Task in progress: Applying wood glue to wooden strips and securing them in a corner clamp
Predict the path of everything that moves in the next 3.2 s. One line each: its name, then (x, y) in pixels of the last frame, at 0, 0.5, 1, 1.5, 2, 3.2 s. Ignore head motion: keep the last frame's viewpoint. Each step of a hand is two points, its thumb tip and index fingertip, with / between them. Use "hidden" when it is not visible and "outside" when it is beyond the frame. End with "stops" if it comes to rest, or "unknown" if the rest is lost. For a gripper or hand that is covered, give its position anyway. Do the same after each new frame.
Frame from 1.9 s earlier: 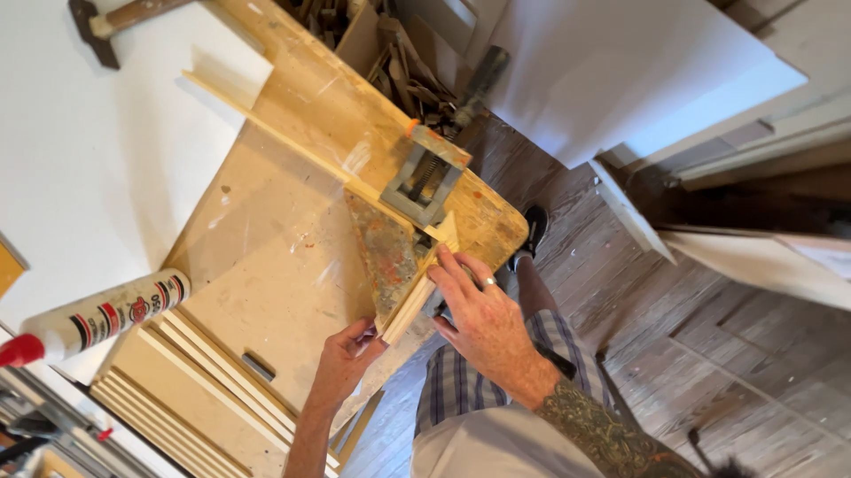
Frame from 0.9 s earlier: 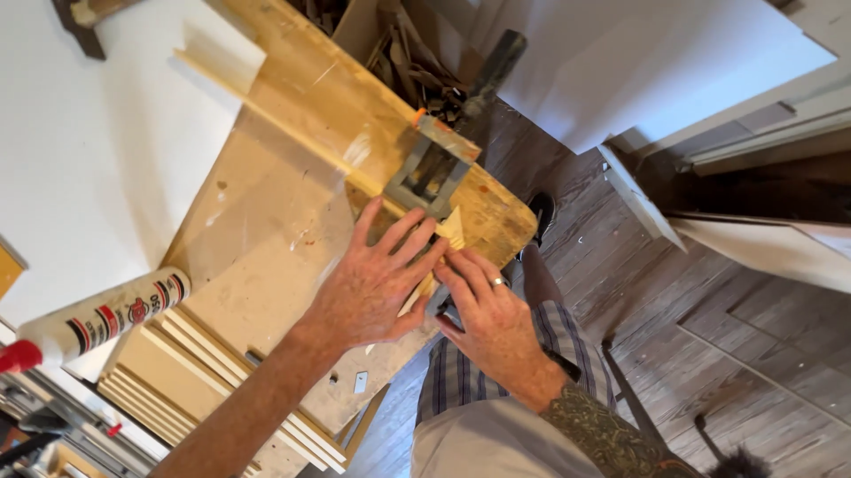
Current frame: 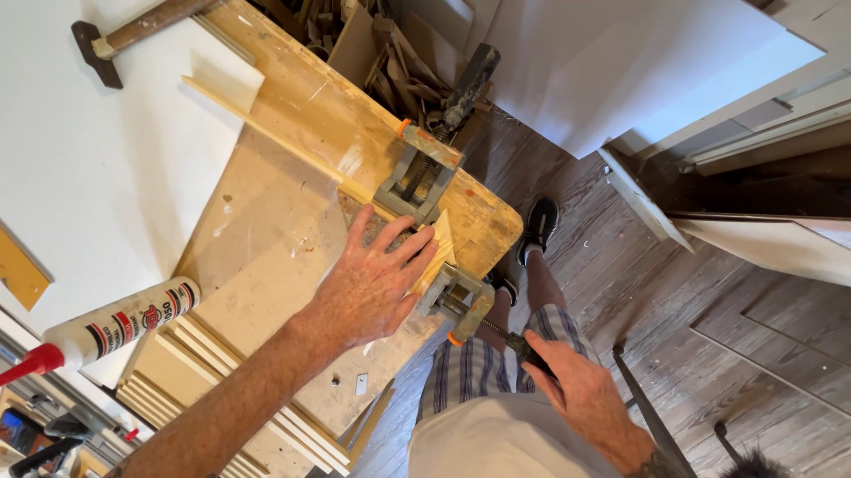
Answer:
short wooden frame strip: (415, 289) (415, 295) (407, 303) (426, 288) hidden (423, 269)
black clamp screw handle: (529, 353) (541, 357) (519, 345) (527, 332) stops
left hand: (420, 299)/(431, 247) (425, 293)/(433, 247) (421, 279)/(431, 247) (422, 271)/(434, 231) (448, 245)/(438, 226) (439, 286)/(447, 224)
right hand: (526, 371)/(529, 335) (534, 334)/(512, 368) (500, 351)/(520, 339) (516, 363)/(540, 365) (507, 358)/(550, 352) (502, 355)/(536, 363)

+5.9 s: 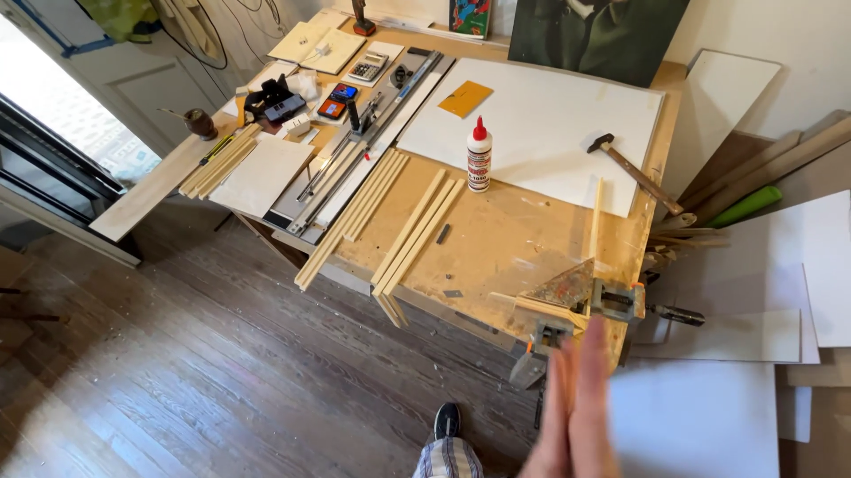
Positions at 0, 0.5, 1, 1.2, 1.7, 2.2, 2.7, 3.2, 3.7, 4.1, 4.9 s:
small stack of metal V-nails: hidden hidden hidden hidden hidden (444, 275) (450, 278) (459, 283) (457, 299) (442, 293) (436, 301)
left hand: (580, 433)/(561, 320) (528, 388)/(527, 349) (495, 382)/(539, 357) (460, 393)/(481, 332) (370, 354)/(408, 310) (430, 295)/(432, 283) (451, 285)/(451, 282) (453, 285)/(458, 280) (449, 295)/(455, 289) (439, 297)/(442, 291) (435, 314)/(442, 308)

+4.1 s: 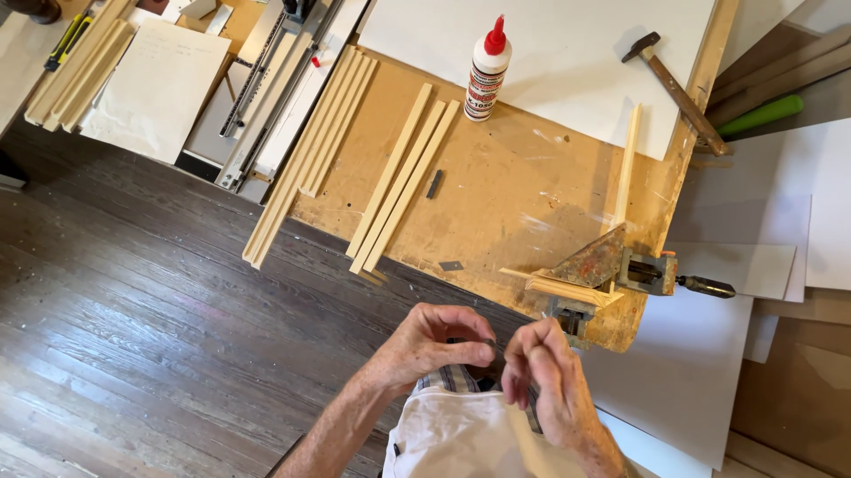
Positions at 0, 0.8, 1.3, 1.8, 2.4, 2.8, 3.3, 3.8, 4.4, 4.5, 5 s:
wooden-handled hammer: (678, 94) (678, 94) (678, 94) (678, 94) (678, 94) (678, 94) (678, 94) (678, 94) (678, 94) (678, 94) (712, 110)
small stack of metal V-nails: (491, 345) (482, 356) (484, 339) (482, 336) (453, 252) (442, 219) stops
left hand: (489, 357)/(491, 342) (478, 367)/(482, 349) (482, 348)/(488, 338) (479, 316)/(484, 314) (434, 233)/(440, 215) (600, 312)/(615, 247) (580, 298)/(606, 234) (603, 285)/(599, 285) (604, 280)/(602, 283) stops
right hand: (534, 341)/(520, 360) (492, 366)/(483, 350) (493, 351)/(486, 333) (506, 332)/(507, 322) (573, 316)/(574, 309) (670, 275)/(670, 272) (659, 264)/(659, 260) (609, 282)/(607, 278) (698, 185)/(705, 176) (711, 154)/(728, 139) (696, 109)/(718, 118)

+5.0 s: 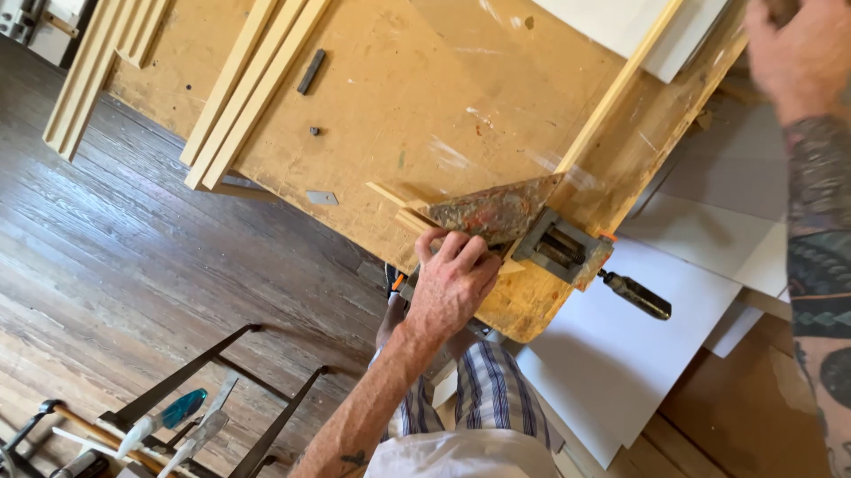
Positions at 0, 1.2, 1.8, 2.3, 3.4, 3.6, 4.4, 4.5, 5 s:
wooden-handled hammer: (778, 11) (537, 355) (536, 352) (536, 356) (538, 382) (567, 379) (581, 391) (552, 379) (525, 375)
left hand: (494, 258)/(488, 266) (484, 272)/(491, 272) (481, 271)/(489, 273) (482, 271)/(489, 272) (481, 291)/(507, 215) stops
right hand: (754, 6)/(783, 28) (537, 436)/(548, 399) (536, 430)/(545, 395) (537, 429)/(546, 395) (535, 451)/(534, 441) (538, 449)/(536, 438) (549, 449)/(550, 440) (540, 436)/(542, 425) (537, 431)/(542, 433)

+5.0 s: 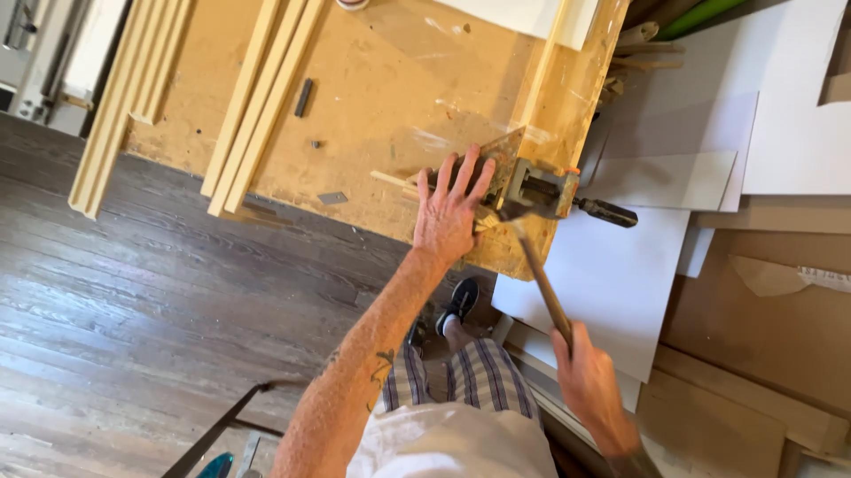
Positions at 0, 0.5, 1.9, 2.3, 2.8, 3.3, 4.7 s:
wooden-handled hammer: (539, 272) (570, 255) outside outside stops
black clamp screw handle: hidden hidden (443, 287) (443, 287) (429, 301) (442, 329) (443, 331)
black clamp screw handle: (608, 212) (608, 212) (608, 212) (608, 212) (592, 212) (601, 206) (625, 212)
left hand: (482, 238)/(490, 159) (481, 239)/(489, 160) (501, 240)/(505, 195) (466, 293)/(435, 272) (438, 305)/(427, 324) (461, 311)/(450, 329) (432, 326)/(450, 341)
right hand: (561, 333)/(566, 338) (571, 328)/(572, 330) (640, 6)/(651, 0) (629, 122)/(623, 107) (583, 226)/(597, 232) (592, 215)/(609, 205) (624, 224)/(626, 208)

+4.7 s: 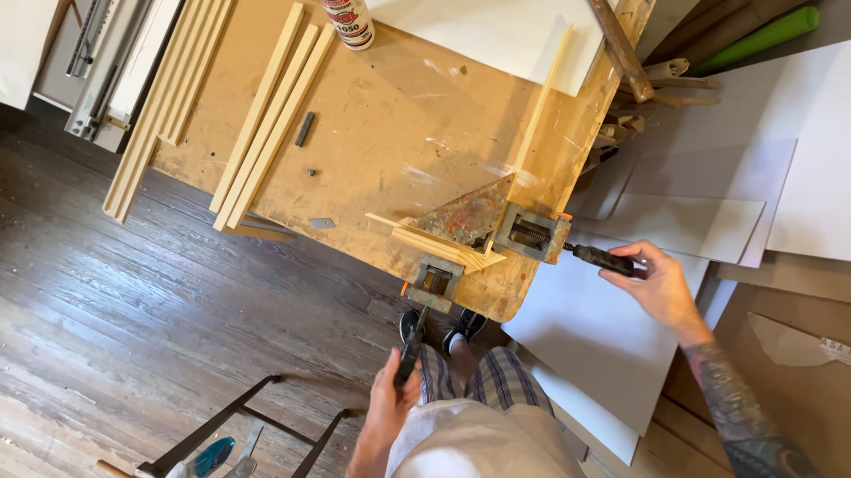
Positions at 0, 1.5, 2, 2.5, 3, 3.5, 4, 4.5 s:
short wooden frame strip: (425, 235) (425, 235) (425, 235) (435, 228) (357, 220) (336, 444) outside outside
long wooden frame strip: (528, 135) (528, 135) (528, 135) (531, 131) (495, 190) (517, 277) (538, 316) (499, 251)
paint-stained triangular block: (469, 218) (471, 209) (450, 174) (424, 166) stops
black clamp screw handle: (609, 262) (591, 254) (591, 254) (591, 254) (591, 254) hidden hidden hidden
left hand: (400, 355)/(417, 371) (472, 236)/(440, 175) (451, 208)/(448, 153) (454, 244)/(449, 205) (408, 225)/(408, 185) (432, 352)/(435, 272) (444, 419)/(453, 342) (403, 459)/(367, 420)
right hand: (606, 274)/(610, 258) (499, 260)/(498, 201) (544, 249)/(553, 212) (519, 178)/(509, 174) (533, 204)/(513, 162) (455, 324)/(455, 266) (526, 348)/(476, 312) outside

